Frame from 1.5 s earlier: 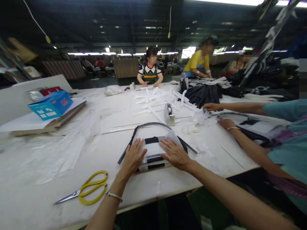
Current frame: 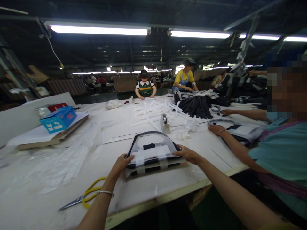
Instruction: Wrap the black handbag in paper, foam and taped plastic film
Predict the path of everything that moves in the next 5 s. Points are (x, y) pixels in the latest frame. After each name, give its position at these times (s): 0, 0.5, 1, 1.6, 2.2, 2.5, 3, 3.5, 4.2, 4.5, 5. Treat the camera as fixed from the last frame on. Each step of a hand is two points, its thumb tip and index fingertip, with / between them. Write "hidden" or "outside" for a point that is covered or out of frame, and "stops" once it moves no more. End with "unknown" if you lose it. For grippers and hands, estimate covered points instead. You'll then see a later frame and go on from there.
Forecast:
black handbag wrapped in foam and film: (153, 157) (153, 156) (154, 156) (154, 156) (153, 153) (155, 151) (153, 152) (153, 158) (156, 168) (156, 166) (154, 165)
coiled wrapped shoulder strap: hidden hidden hidden (143, 138) (143, 137) (144, 136) (143, 137) (144, 138) (151, 143) (155, 146) (147, 152)
left hand: (134, 155)/(130, 156) (134, 155)/(131, 156) (134, 155)/(131, 156) (133, 155)/(128, 154) (144, 142)/(146, 139) (143, 142)/(145, 139) (141, 140)/(145, 140) (133, 140)/(133, 142) (138, 146)/(139, 146) (138, 147)/(139, 146) (142, 143)/(139, 147)
right hand: (173, 152)/(173, 147) (174, 151)/(174, 146) (174, 152)/(174, 146) (174, 152)/(174, 146) (174, 153)/(174, 145) (174, 153)/(174, 145) (174, 153)/(174, 145) (175, 155)/(176, 149) (152, 137)/(148, 138) (147, 143)/(146, 144) (142, 143)/(141, 140)

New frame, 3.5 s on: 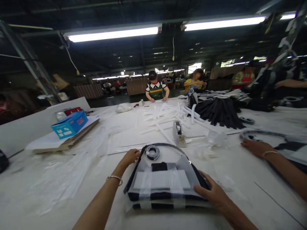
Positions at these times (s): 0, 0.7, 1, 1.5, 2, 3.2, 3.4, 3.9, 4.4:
black handbag wrapped in foam and film: (164, 183) (168, 198) (168, 196) (165, 193) (165, 183) (164, 186) (163, 187) (163, 178) (167, 190)
coiled wrapped shoulder strap: (153, 152) (161, 159) (166, 162) (157, 168) (154, 166) (151, 165) (155, 166) (158, 165) (154, 160)
left hand: (140, 154)/(140, 156) (145, 163)/(146, 162) (145, 163)/(147, 162) (150, 159)/(147, 163) (150, 160)/(147, 163) unknown
right hand: (196, 186)/(196, 172) (162, 153)/(157, 155) (156, 159)/(155, 160) (150, 159)/(149, 153) (148, 160)/(149, 153) (147, 158)/(147, 155) (149, 159)/(148, 155) (157, 156)/(150, 150) unknown

